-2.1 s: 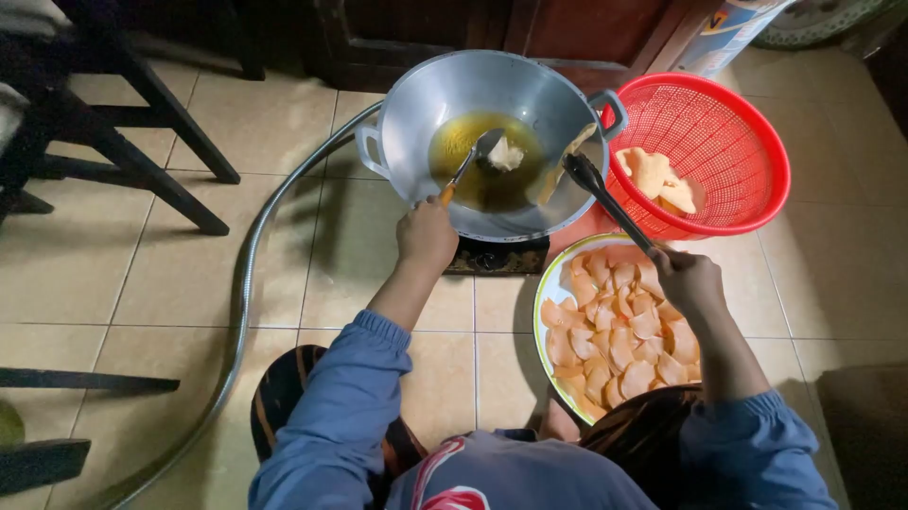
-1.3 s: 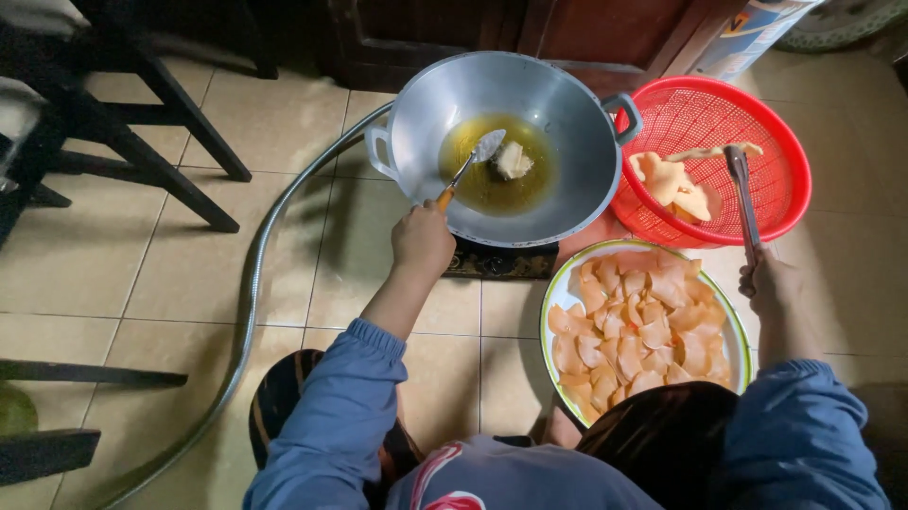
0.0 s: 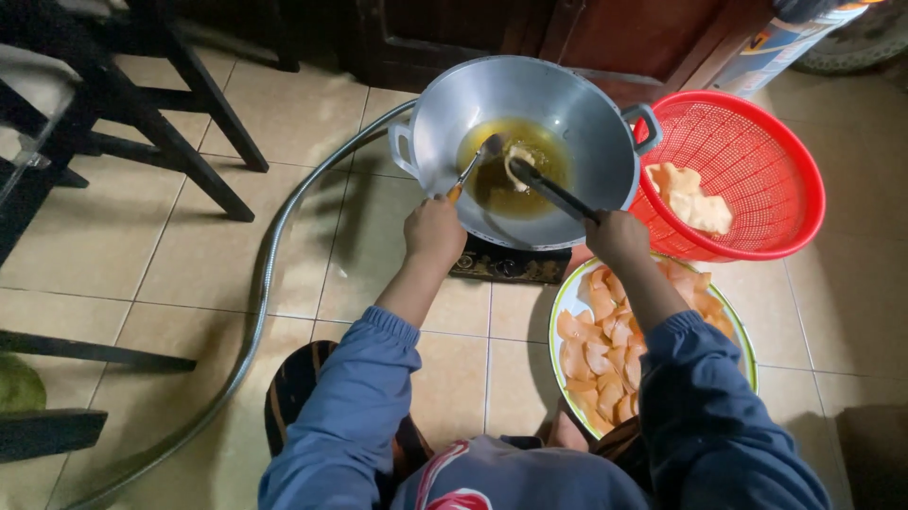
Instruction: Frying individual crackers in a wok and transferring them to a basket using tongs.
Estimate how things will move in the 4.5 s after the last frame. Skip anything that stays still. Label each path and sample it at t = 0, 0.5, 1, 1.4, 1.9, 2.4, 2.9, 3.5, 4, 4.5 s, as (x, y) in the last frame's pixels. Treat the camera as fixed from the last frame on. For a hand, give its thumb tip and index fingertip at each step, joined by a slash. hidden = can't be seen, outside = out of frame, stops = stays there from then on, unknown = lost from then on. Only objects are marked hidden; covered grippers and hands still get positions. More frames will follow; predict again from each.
metal spoon with orange handle: (468, 170) (493, 192) (487, 181) (485, 175) (484, 177) (493, 177) (482, 185) (485, 194) (481, 176) (475, 178)
dark metal tongs: (555, 193) (548, 215) (555, 224) (573, 226) (571, 229) (559, 232) (568, 228) (549, 201) stops
golden puffed cracker: (519, 167) (521, 195) (518, 188) (525, 181) (525, 182) (523, 184) (510, 177) (515, 186) stops
left hand: (449, 217)/(440, 212) (454, 224)/(456, 208) (452, 204)/(453, 196) (459, 192)/(457, 199) (472, 187)/(465, 205) (478, 202)/(475, 212) (463, 224)/(466, 214) (468, 225)/(470, 222) (465, 211)/(466, 215) (462, 209)/(460, 221)
right hand: (583, 223)/(592, 224) (599, 242)/(600, 230) (602, 248)/(606, 238) (623, 257)/(618, 245) (620, 260)/(614, 246) (611, 269)/(609, 257) (613, 259)/(618, 251) (580, 224)/(578, 231) (571, 233)/(575, 240) (572, 225)/(578, 234)

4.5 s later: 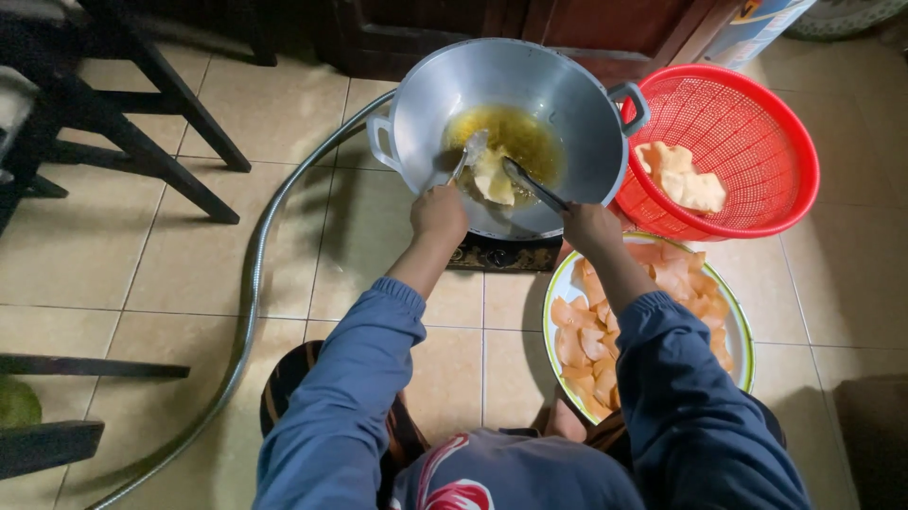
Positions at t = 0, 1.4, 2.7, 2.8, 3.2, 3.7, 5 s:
metal spoon with orange handle: (460, 169) (447, 161) (489, 180) (482, 182) (473, 187) (472, 188) (468, 182)
dark metal tongs: (538, 188) (590, 175) (554, 202) (544, 203) (551, 203) (555, 210) (527, 170)
golden puffed cracker: (494, 177) (532, 138) (519, 173) (509, 178) (501, 180) stops
left hand: (448, 201)/(447, 213) (432, 195)/(437, 197) (474, 216)/(474, 216) (474, 224)/(470, 221) (463, 224)/(464, 230) (459, 221)/(457, 231) (457, 213)/(455, 223)
right hand: (561, 212)/(569, 220) (612, 211)/(624, 216) (577, 227)/(582, 229) (562, 225)/(579, 238) (576, 234)/(581, 243) (577, 241)/(586, 249) (554, 192)/(565, 198)

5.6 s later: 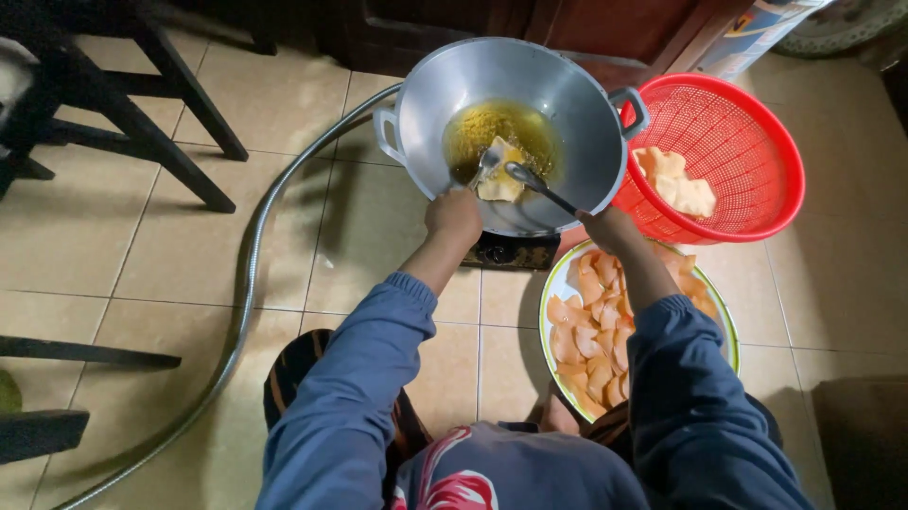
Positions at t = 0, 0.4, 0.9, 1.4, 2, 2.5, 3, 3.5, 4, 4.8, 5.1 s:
metal spoon with orange handle: (475, 180) (466, 165) (455, 149) (474, 162) (480, 180) (472, 172) (478, 166) (475, 164) (473, 169) (447, 153) (445, 151)
dark metal tongs: (548, 193) (570, 187) (548, 187) (557, 209) (554, 213) (542, 202) (557, 201) (546, 193) (591, 193) (554, 191) (576, 168)
golden puffed cracker: (501, 171) (513, 162) (521, 152) (523, 172) (523, 180) (515, 168) (516, 170) (516, 165) (516, 163) (506, 151) (513, 139)
left hand: (463, 210)/(463, 222) (452, 193)/(454, 202) (443, 182)/(436, 189) (454, 193)/(447, 198) (456, 207)/(460, 209) (452, 203)/(457, 211) (465, 194)/(467, 203) (459, 192)/(462, 202) (459, 198)/(457, 208) (434, 184)/(424, 195) (433, 185)/(420, 195)
right hand: (575, 211)/(592, 216) (598, 206)/(613, 230) (575, 238)/(585, 216) (595, 266)/(598, 237) (609, 254)/(597, 232) (596, 233)/(589, 222) (595, 242)/(589, 220) (576, 233)/(576, 235) (613, 229)/(629, 236) (599, 231)/(596, 208) (612, 209)/(624, 198)

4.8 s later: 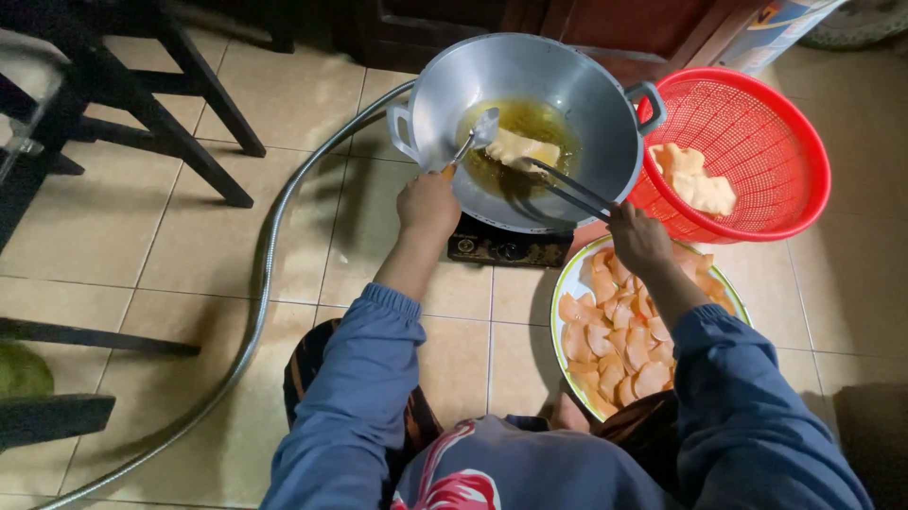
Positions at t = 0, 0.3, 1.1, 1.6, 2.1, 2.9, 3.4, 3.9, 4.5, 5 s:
metal spoon with orange handle: (463, 152) (460, 149) (491, 160) (499, 174) (495, 165) (489, 172) stops
dark metal tongs: (570, 190) (593, 166) (609, 193) (604, 197) (660, 339) (648, 345) (654, 347) (662, 359) (638, 310) (658, 324)
golden puffed cracker: (522, 149) (529, 136) (541, 160) (536, 160) (542, 159) (535, 158) stops
left hand: (448, 182)/(439, 193) (447, 183)/(434, 193) (469, 197)/(457, 200) (475, 205)/(463, 203) (465, 201)/(480, 178) (461, 203)/(448, 204) (462, 204)/(449, 208) (459, 209)/(456, 215) (461, 205)/(447, 209) (461, 204)/(448, 208)
right hand: (617, 231)/(614, 207) (630, 208)/(643, 197) (641, 238)/(658, 227) (641, 241)/(649, 236) (730, 395)/(720, 393) (684, 444)/(678, 445) (712, 401)/(706, 408) (734, 410)/(728, 406) (690, 363)/(687, 352) (695, 376)/(695, 372)

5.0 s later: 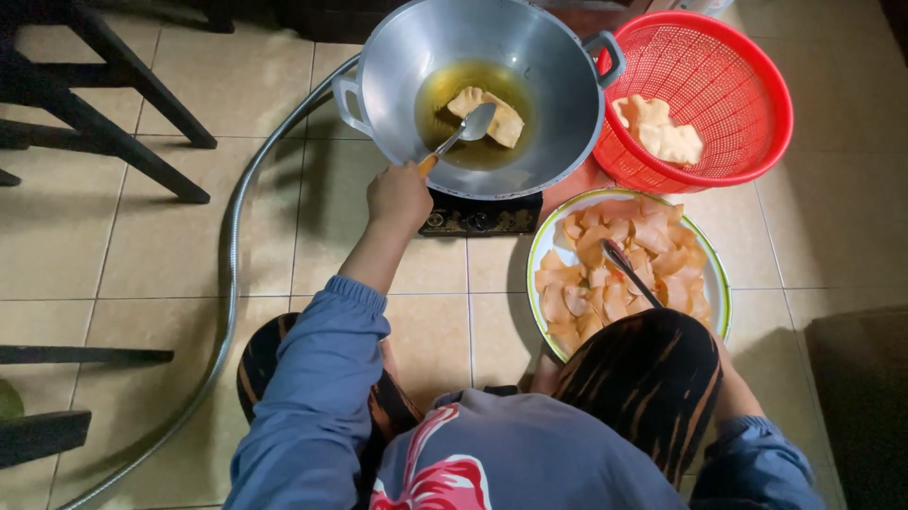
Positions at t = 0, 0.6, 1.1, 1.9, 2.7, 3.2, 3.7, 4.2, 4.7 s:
metal spoon with orange handle: (448, 143) (432, 137) (410, 115) (412, 116) (419, 134) (442, 139) (431, 105) (441, 127) (433, 98)
dark metal tongs: (637, 279) (676, 234) (502, 157) (541, 133) (599, 119) (606, 122) (607, 123) (595, 132) (580, 131)
golden puffed cracker: (490, 116) (487, 117) (483, 115) (511, 98) (551, 79) (553, 81) (561, 81) (551, 85) (532, 74)
small orange cracker: hidden (617, 185) (454, 138) (454, 123) (461, 128) (473, 129) (467, 119) stops
left hand: (422, 176)/(409, 181) (407, 178)/(419, 156) (400, 157)/(387, 164) (401, 161)/(390, 166) (404, 173)/(396, 178) (424, 185)/(417, 184) (411, 158)/(398, 146) (421, 176)/(411, 165) (412, 155)/(396, 143)
right hand: (675, 326)/(676, 321) (736, 287)/(739, 313) (532, 192)/(545, 180) (564, 182)/(580, 173) (632, 158)/(636, 166) (640, 162)/(642, 168) (639, 165)/(642, 168) (631, 177)/(634, 178) (615, 187)/(622, 184)

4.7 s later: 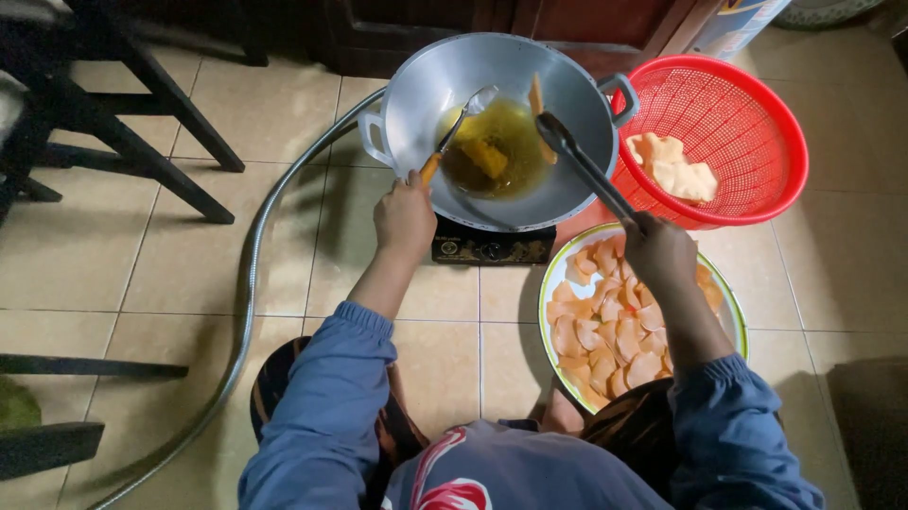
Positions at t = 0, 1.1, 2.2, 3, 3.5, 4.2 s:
metal spoon with orange handle: (448, 137) (475, 141) (475, 149) (465, 138) (463, 147) (462, 148)
dark metal tongs: (589, 170) (561, 188) (572, 189) (595, 182) (614, 189) (737, 148)
golden puffed cracker: (542, 119) (507, 143) (504, 136) (548, 124) (575, 143) (708, 87)
left hand: (426, 190)/(412, 178) (442, 202)/(430, 184) (442, 209)/(432, 191) (432, 202)/(421, 184) stops
right hand: (623, 225)/(630, 222) (601, 228)/(602, 233) (616, 222)/(616, 244) (631, 217)/(634, 241) (645, 225)/(648, 249) (766, 196)/(752, 224)

